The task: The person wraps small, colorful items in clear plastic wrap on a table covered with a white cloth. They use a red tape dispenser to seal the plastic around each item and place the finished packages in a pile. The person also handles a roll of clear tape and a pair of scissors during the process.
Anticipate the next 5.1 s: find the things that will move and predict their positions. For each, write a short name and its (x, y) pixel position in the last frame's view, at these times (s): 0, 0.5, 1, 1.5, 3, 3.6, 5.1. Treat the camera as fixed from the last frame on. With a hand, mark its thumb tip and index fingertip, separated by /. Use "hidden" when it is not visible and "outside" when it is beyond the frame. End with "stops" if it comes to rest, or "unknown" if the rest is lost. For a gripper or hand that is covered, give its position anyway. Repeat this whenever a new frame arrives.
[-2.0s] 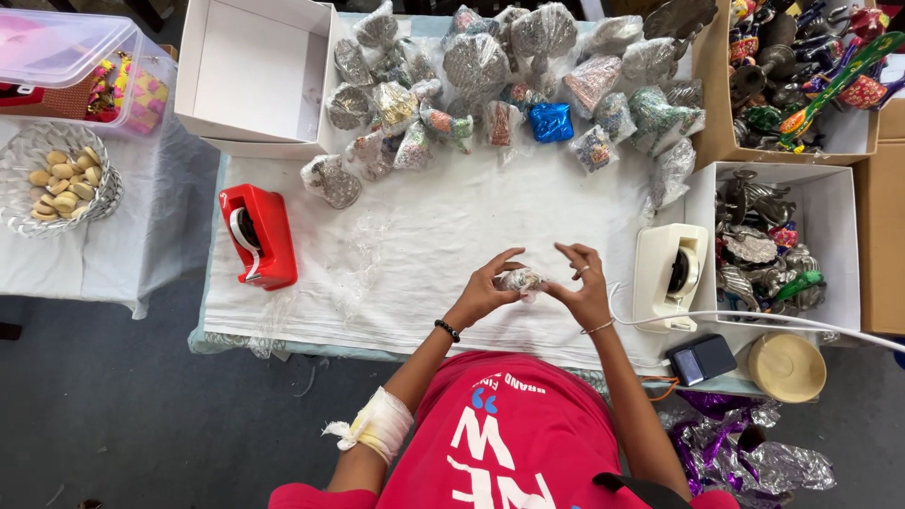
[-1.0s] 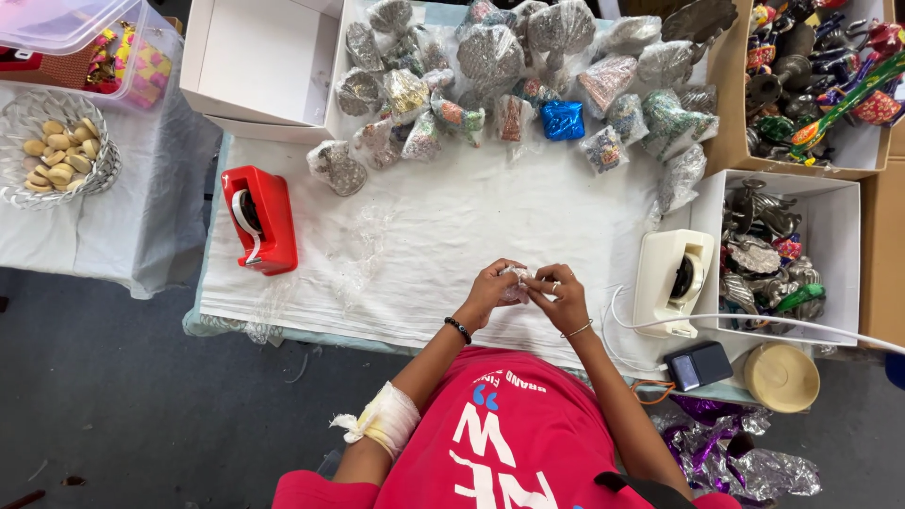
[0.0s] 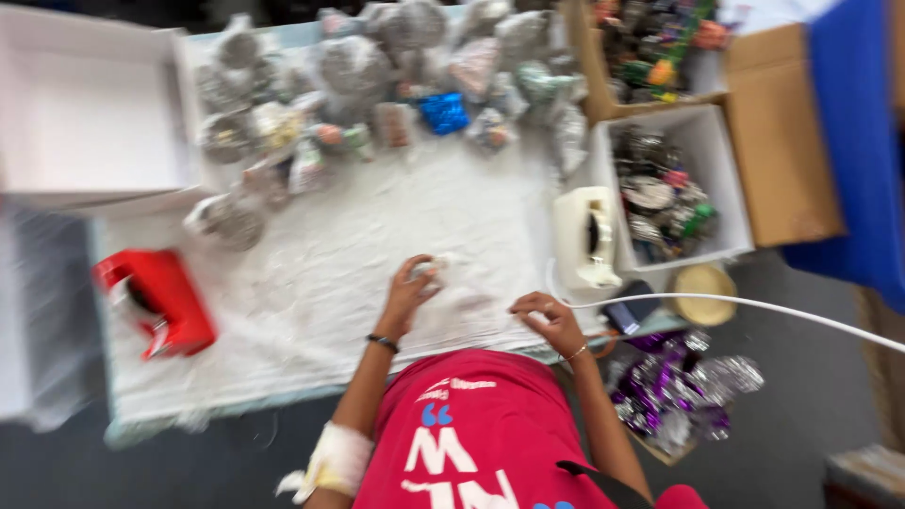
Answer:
small plastic-wrapped figurine: (430, 271) (429, 284) (426, 291) (417, 289) (434, 278) (424, 270) (437, 272)
left hand: (434, 271)/(431, 260) (435, 279)/(434, 269) (433, 285)/(431, 275) (419, 286)/(417, 275) (429, 287)/(431, 264) (411, 269)/(417, 250) (430, 278)/(427, 251)
right hand: (519, 317)/(514, 312) (610, 266)/(607, 269) (602, 273)/(603, 273) (612, 304)/(630, 290) (437, 282)/(445, 293) (521, 302)/(519, 300) (562, 341)/(565, 338)

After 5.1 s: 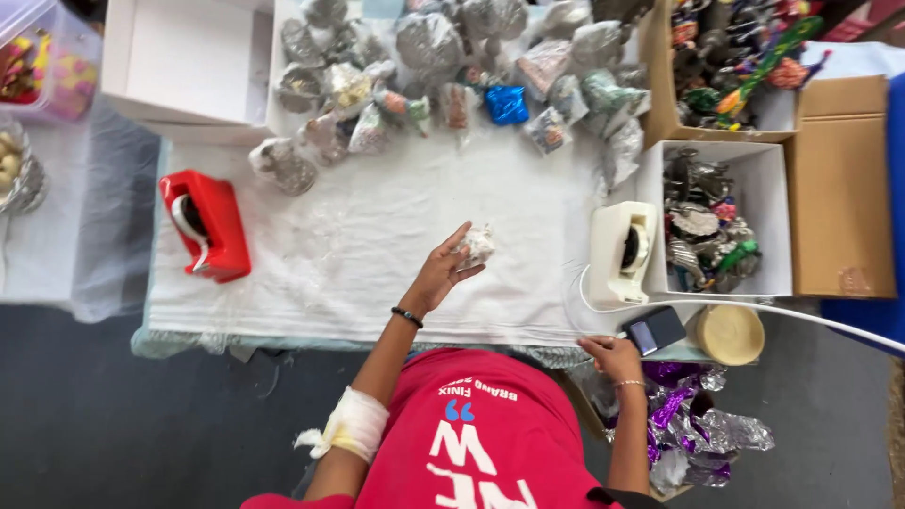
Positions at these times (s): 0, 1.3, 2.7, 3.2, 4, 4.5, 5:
small plastic-wrapped figurine: (475, 245) (499, 257) (508, 265) (490, 264) (473, 264) (478, 260) (458, 243)
left hand: (468, 248)/(469, 224) (484, 263)/(495, 239) (492, 281)/(496, 245) (491, 273)/(488, 240) (483, 276)/(473, 235) (486, 277)/(476, 234) (458, 261)/(454, 218)
right hand: (581, 344)/(584, 343) (485, 274)/(488, 259) (524, 237)/(539, 211) (547, 295)/(543, 274) (630, 310)/(645, 320) (522, 280)/(512, 277) (463, 250)/(481, 253)

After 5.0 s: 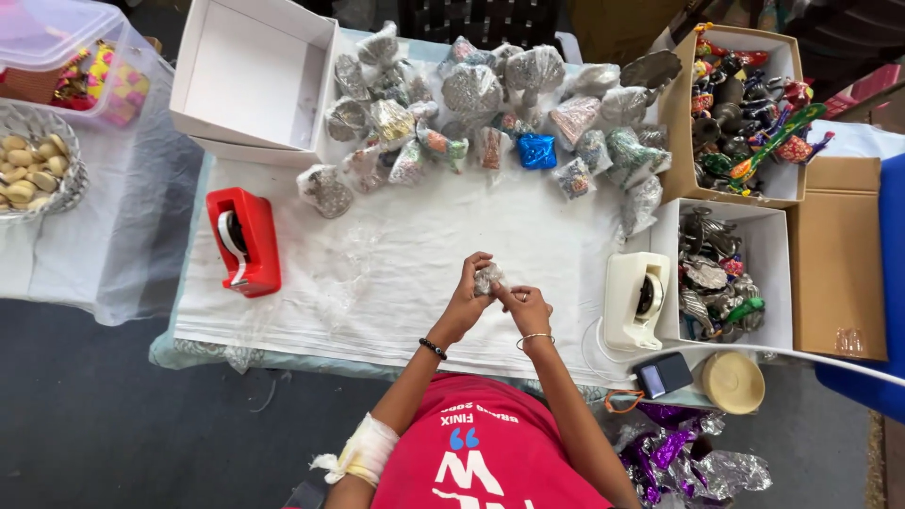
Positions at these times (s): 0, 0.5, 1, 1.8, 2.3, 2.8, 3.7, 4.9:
small plastic-wrapped figurine: (488, 280) (477, 258) (464, 239) (435, 174) (429, 164) stops
left hand: (492, 297)/(492, 256) (469, 250)/(478, 236) (456, 234)/(460, 221) (427, 168)/(429, 157) (423, 235)/(426, 228) (440, 280)/(446, 272) (525, 296)/(530, 291) (622, 404)/(625, 412)
right hand: (493, 286)/(508, 291) (485, 275)/(494, 261) (496, 278)/(474, 260) (483, 286)/(492, 260) (528, 302)/(494, 288) unknown

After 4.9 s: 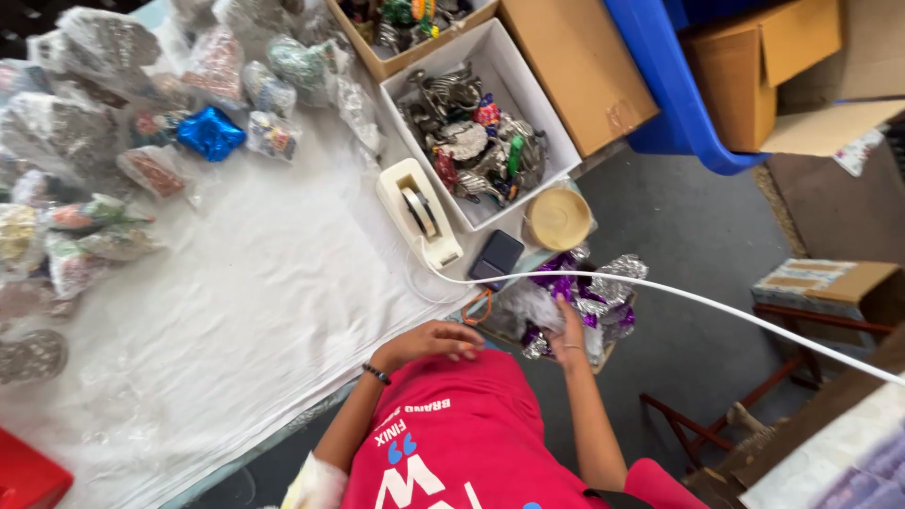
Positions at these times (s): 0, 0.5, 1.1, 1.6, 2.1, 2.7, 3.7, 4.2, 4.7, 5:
clear bubble wrap sheet: (532, 304) (547, 284) (453, 323) (299, 311) (287, 292) (302, 296) (249, 269) (247, 320) (264, 286) (273, 290)
left hand: (466, 343)/(480, 340) (536, 299)/(544, 298) (414, 322)/(430, 312) (266, 297)/(264, 306) (273, 323)/(258, 324) (263, 303)/(267, 309) (143, 296)/(134, 293) (187, 355)/(185, 349) (277, 362)/(251, 365) (225, 317)/(246, 335)
right hand: (559, 298)/(551, 302) (621, 299)/(608, 268) (528, 288)/(523, 276) (446, 343)/(446, 335) (320, 276)/(316, 266) (297, 250)/(294, 241) (283, 222)/(278, 214) (316, 315)/(286, 326) (316, 258)/(325, 247) (314, 239)/(355, 253)

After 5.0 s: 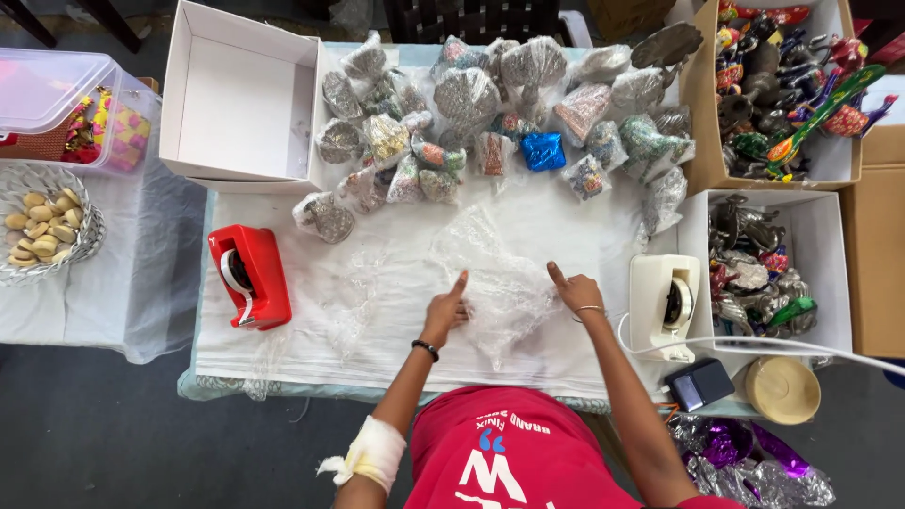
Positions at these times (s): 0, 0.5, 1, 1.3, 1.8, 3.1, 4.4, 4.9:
clear bubble wrap sheet: (495, 283) (488, 271) (487, 292) (498, 271) (509, 259) stops
green bird figurine: (792, 310) (792, 310) (792, 310) (792, 310) (792, 310) (792, 310) (787, 282) (872, 271)
left hand: (462, 279)/(460, 302) (477, 298)/(471, 327) (458, 228)/(433, 223) (439, 219)/(427, 219) (491, 273)/(479, 239) (498, 293)/(473, 239) (498, 303)/(475, 254) (499, 300)/(477, 254)
right hand: (549, 266)/(565, 296) (530, 244)/(533, 244) (534, 287)/(549, 288) (559, 247)/(565, 248) (543, 255)/(556, 254) (627, 400)/(617, 388) (782, 286)/(793, 287) (891, 260)/(878, 272)

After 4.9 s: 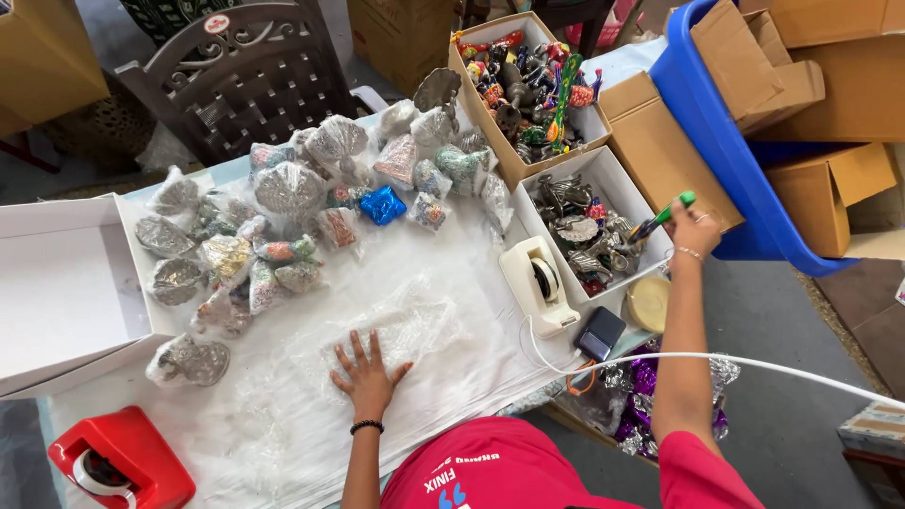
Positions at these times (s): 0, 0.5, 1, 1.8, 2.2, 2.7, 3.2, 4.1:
green bird figurine: (667, 213) (588, 200) hidden hidden hidden hidden hidden hidden
silver leaf-shaped dish: (577, 230) (586, 224) (626, 195) stops
metal figurine with round base: hidden hidden hidden hidden (596, 206) (494, 379) (391, 327) (396, 320)
left hand: (411, 365)/(372, 332) (412, 363)/(375, 330) (413, 360)/(374, 327) (414, 358)/(374, 325) (404, 348)/(370, 327) (442, 354)/(403, 311) (356, 318)/(348, 310) (380, 358)/(362, 333)
right hand: (673, 202)/(671, 213) (570, 240)/(573, 226) (579, 219)/(583, 213) (557, 203)/(565, 193) (625, 200)/(623, 198) (505, 364)/(502, 362) (394, 342)/(393, 338) (387, 339)/(392, 328)

